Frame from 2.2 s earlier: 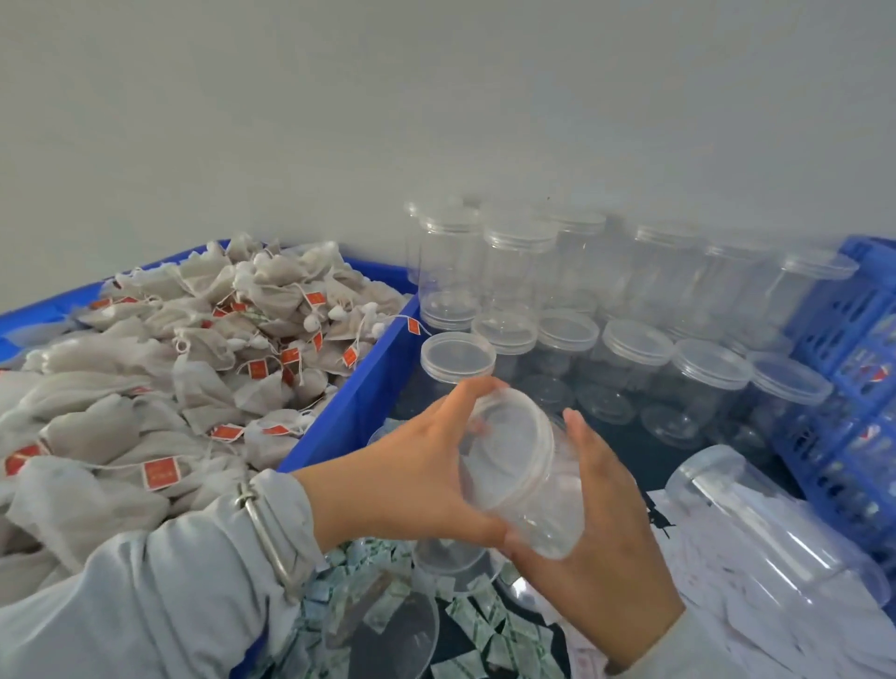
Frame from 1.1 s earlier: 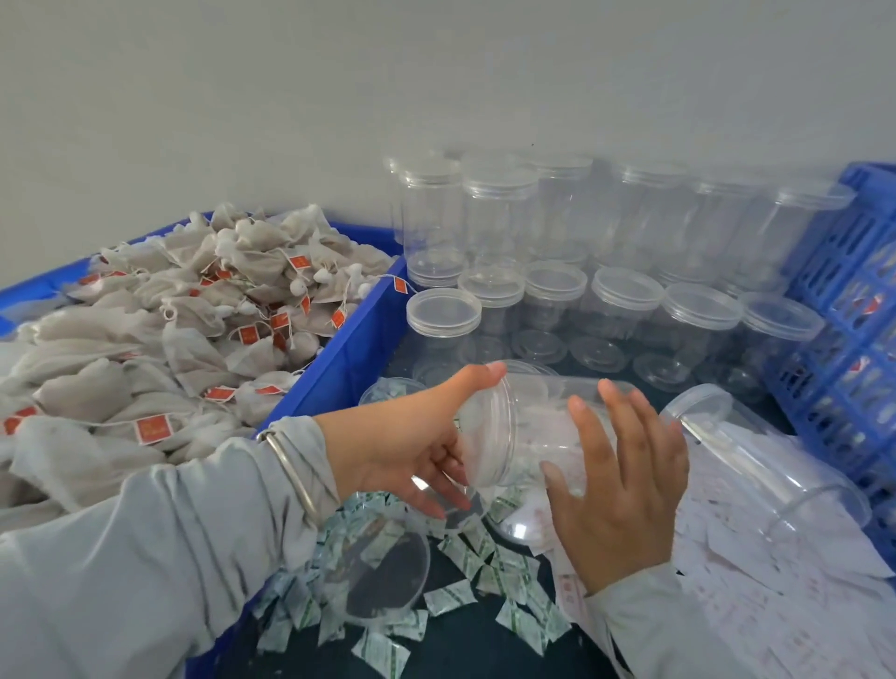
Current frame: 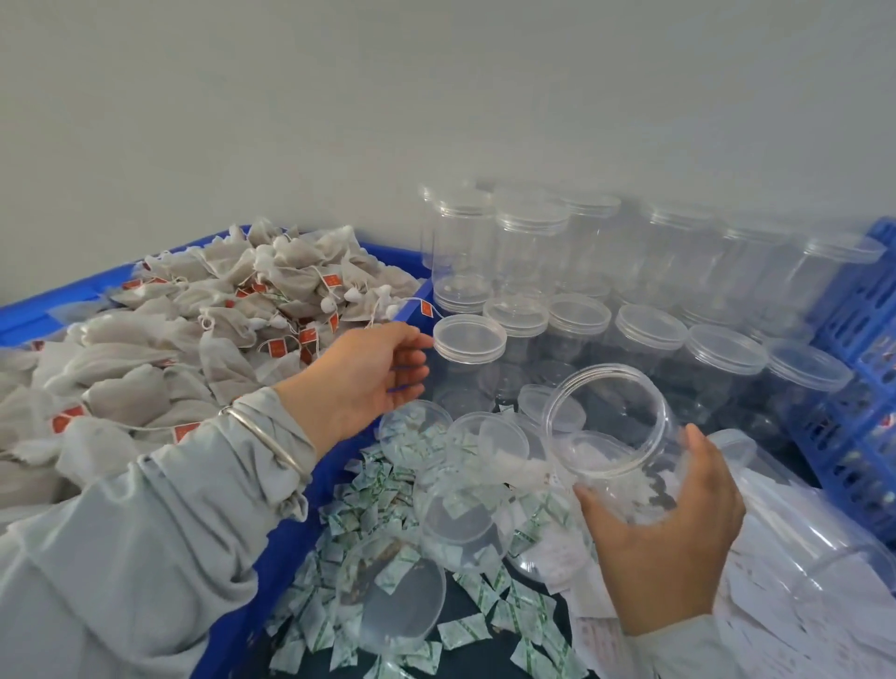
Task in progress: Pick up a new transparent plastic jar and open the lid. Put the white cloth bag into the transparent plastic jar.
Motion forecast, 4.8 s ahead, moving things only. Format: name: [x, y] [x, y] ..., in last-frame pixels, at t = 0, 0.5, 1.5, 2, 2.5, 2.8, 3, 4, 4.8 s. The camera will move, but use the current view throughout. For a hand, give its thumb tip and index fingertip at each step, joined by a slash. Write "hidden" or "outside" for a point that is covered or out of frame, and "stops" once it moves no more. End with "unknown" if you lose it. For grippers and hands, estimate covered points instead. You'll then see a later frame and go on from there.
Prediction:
transparent plastic jar: [616, 448] [483, 474] [478, 498] [472, 505] [475, 495] stops
white cloth bag with red tag: hidden hidden [333, 321] [469, 414] [480, 537] [477, 534] [471, 539] [474, 539] [484, 558]
white cloth bag with red tag: hidden hidden hidden hidden hidden hidden hidden [370, 339] [481, 540]
left hand: [417, 337]/[433, 349] [292, 367]/[311, 367] [331, 299]/[341, 307] [459, 416]/[497, 380] [412, 334]/[429, 309] [278, 328]/[305, 329] [302, 388]/[296, 384] [365, 340]/[375, 324] [486, 405]/[454, 431]
right hand: [571, 491]/[683, 424] [407, 551]/[505, 425] [409, 597]/[495, 460] [406, 575]/[495, 443] [412, 595]/[512, 458] [415, 598]/[499, 453] [415, 600]/[501, 457] [412, 599]/[495, 464] [418, 575]/[504, 471]

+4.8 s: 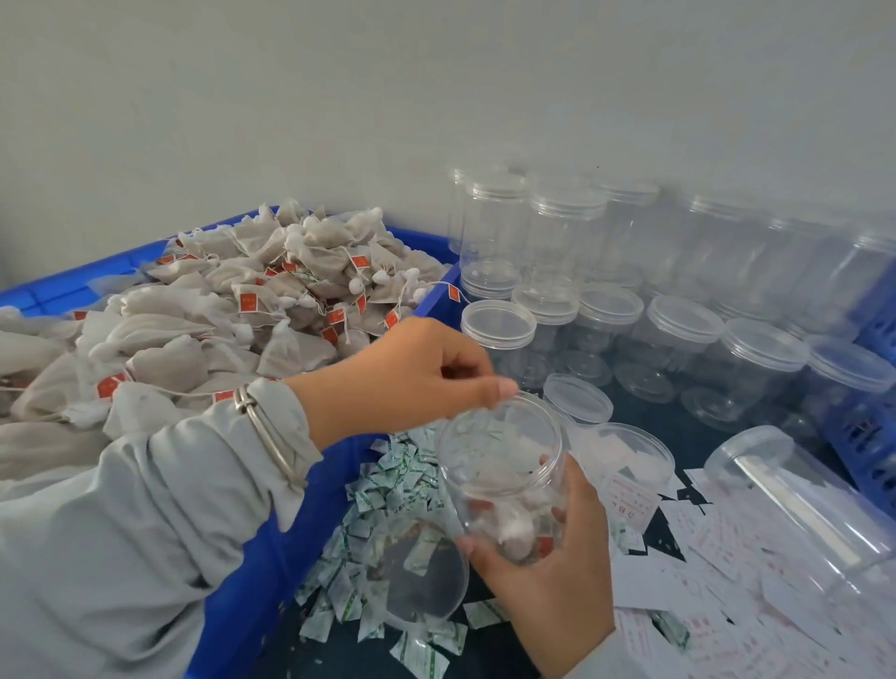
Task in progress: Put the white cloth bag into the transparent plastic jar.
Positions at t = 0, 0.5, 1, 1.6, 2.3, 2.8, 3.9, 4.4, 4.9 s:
white cloth bag with red tag: hidden hidden hidden [342, 346] [489, 378] [495, 477] [495, 478] [495, 475] [487, 473]
white cloth bag with red tag: hidden hidden hidden hidden hidden hidden [322, 343] [490, 350] [535, 449]
left hand: [524, 385]/[487, 411] [335, 346]/[332, 352] [326, 409]/[311, 403] [335, 331]/[318, 351] [488, 383]/[484, 350] [425, 300]/[424, 297] [341, 331]/[322, 340] [459, 332]/[473, 327] [491, 418]/[515, 405]
right hand: [445, 553]/[535, 454] [440, 573]/[531, 445] [440, 580]/[535, 449] [438, 565]/[533, 453] [445, 560]/[547, 459] [445, 560]/[534, 457] [444, 572]/[547, 448] [442, 569]/[540, 449] [441, 556]/[528, 452]

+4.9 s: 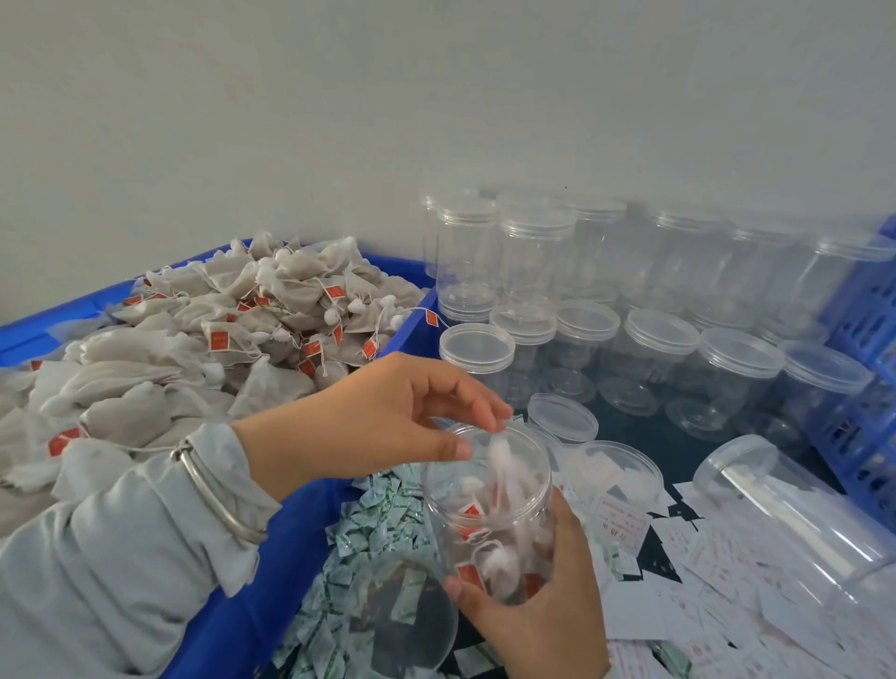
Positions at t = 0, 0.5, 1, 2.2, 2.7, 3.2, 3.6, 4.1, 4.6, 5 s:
transparent plastic jar: [490, 514] [489, 512] [488, 512] [492, 518] [495, 513] [522, 504] [523, 499] [515, 502] [510, 503] [518, 499]
white cloth bag with red tag: [498, 566] [499, 573] [500, 570] [502, 571] [504, 572] [522, 564] [524, 559] [518, 561] [515, 563] [523, 557]
white cloth bag with red tag: [472, 507] [474, 508] [473, 507] [476, 511] [473, 539] hidden hidden hidden hidden hidden
white cloth bag with red tag: [515, 483] [515, 531] [516, 529] [522, 529] [526, 533] [550, 530] [552, 526] [544, 528] [541, 528] [549, 525]
white cloth bag with red tag: hidden hidden [331, 400] [490, 426] [480, 508] [505, 499] [502, 493] [493, 497] [489, 499] [498, 493]
left hand: [469, 451]/[491, 438] [297, 346]/[315, 342] [331, 428]/[347, 399] [467, 400]/[493, 385] [438, 405]/[455, 402] [405, 497]/[444, 504] [404, 525]/[441, 505] [395, 507]/[413, 511] [393, 512]/[407, 512] [422, 499]/[407, 507]
right hand: [428, 600]/[513, 482] [427, 625]/[512, 479] [423, 620]/[519, 472] [417, 637]/[488, 487] [430, 605]/[509, 465] [448, 610]/[536, 472] [452, 583]/[532, 471] [452, 587]/[529, 472] [446, 587]/[529, 473] [454, 583]/[534, 471]

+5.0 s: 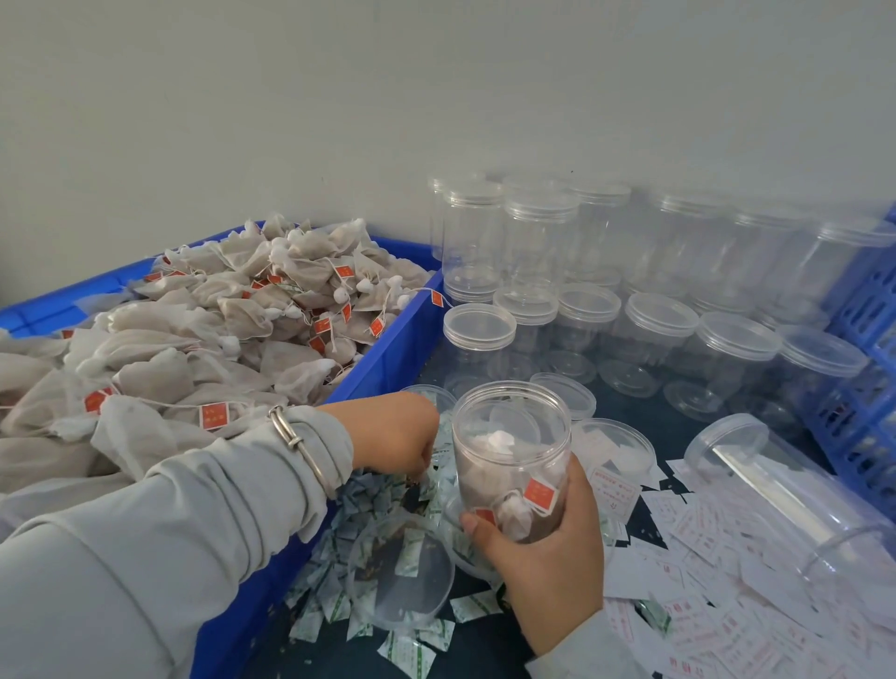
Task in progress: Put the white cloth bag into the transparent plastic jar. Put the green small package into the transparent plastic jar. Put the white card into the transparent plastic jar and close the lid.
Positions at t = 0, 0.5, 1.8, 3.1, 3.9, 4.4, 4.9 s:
transparent plastic jar: [511, 462] [522, 458] [509, 438] [513, 450] outside outside outside
white cloth bag with red tag: [493, 456] [503, 452] [517, 423] [515, 435] outside outside hidden
small green packet: [426, 476] [476, 366] hidden hidden hidden hidden hidden
left hand: [423, 464]/[408, 470] [444, 385]/[476, 366] [541, 468]/[532, 367] [556, 501]/[543, 374] outside outside [705, 367]/[725, 336]
right hand: [448, 533]/[528, 439] [451, 523]/[536, 435] [551, 451]/[543, 413] [544, 425]/[536, 388] outside outside outside

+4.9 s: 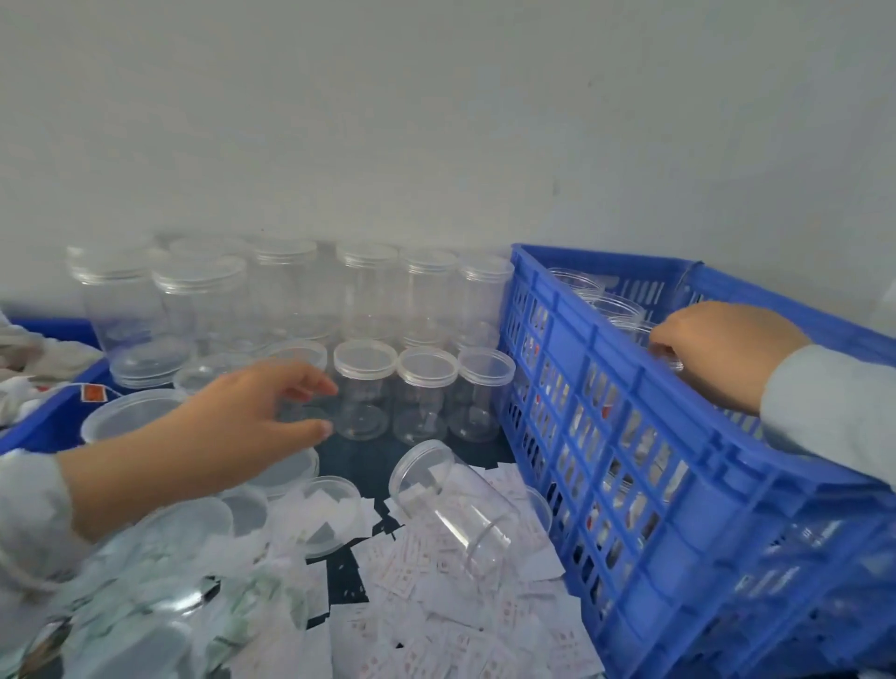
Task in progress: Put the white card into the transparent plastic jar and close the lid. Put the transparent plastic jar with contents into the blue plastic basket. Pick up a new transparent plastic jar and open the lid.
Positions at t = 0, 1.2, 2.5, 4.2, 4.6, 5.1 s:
transparent plastic jar: [458, 508] [327, 475] [216, 556] [305, 503] [236, 546] [330, 491]
clear round jar lid: [421, 470] [297, 450] [110, 577] [253, 503] [111, 579] [89, 534]
left hand: [333, 432]/[339, 400] [129, 555]/[142, 452] [145, 538]/[183, 526] [135, 502]/[185, 562] [170, 633]/[185, 481] [90, 492]/[153, 521]
right hand: [662, 360]/[667, 369] [278, 534]/[333, 430] [187, 581]/[200, 511] [273, 533]/[320, 473] [225, 564]/[272, 492] [294, 543]/[365, 455]

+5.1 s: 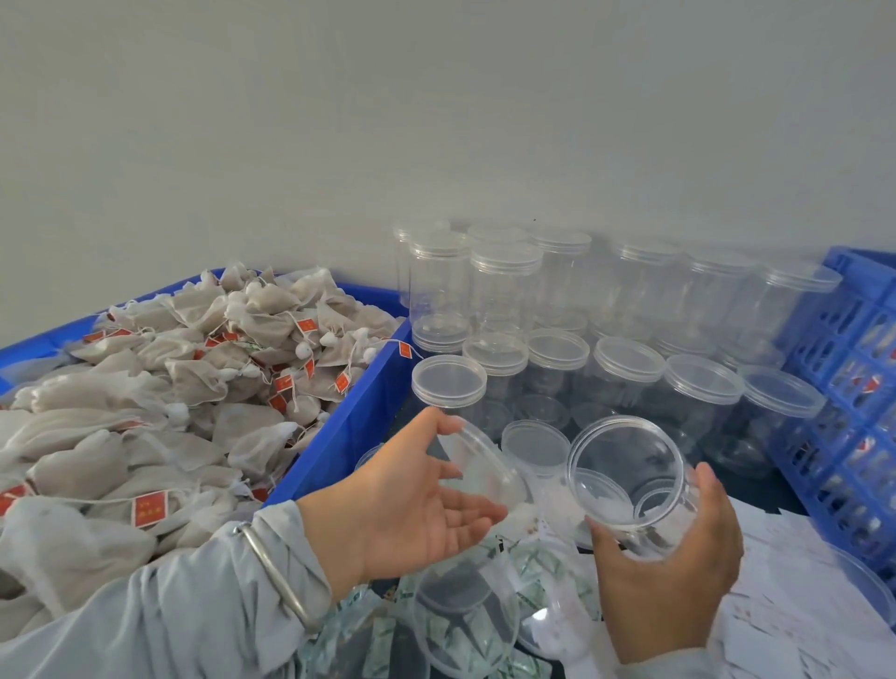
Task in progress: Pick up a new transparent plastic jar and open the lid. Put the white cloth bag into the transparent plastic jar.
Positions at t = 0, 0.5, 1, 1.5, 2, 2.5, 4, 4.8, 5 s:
transparent plastic jar: [637, 487] [626, 492] [593, 495] [565, 504] [512, 526] [458, 559] [458, 556] [464, 552] [465, 549]
clear round jar lid: [480, 469] [502, 489] stops
white cloth bag with red tag: [260, 447] [260, 447] [266, 444] [282, 431] [328, 336] [465, 416] [459, 580] [468, 581] [468, 596]
white cloth bag with red tag: hidden hidden hidden hidden hidden hidden [263, 400] [449, 462] [469, 552]
left hand: [475, 433]/[483, 470] [435, 440]/[450, 401] [234, 446]/[233, 411] [271, 436]/[259, 446] [325, 328]/[341, 328] [425, 398]/[468, 367] [270, 387]/[245, 403] [458, 451]/[466, 443] [445, 438]/[462, 440]
right hand: [582, 527]/[693, 461] [555, 529]/[675, 460] [532, 539]/[633, 461] [512, 549]/[612, 462] [448, 610]/[529, 471] [390, 664]/[487, 494] [395, 662]/[495, 495] [414, 663]/[480, 521] [403, 629]/[492, 502]

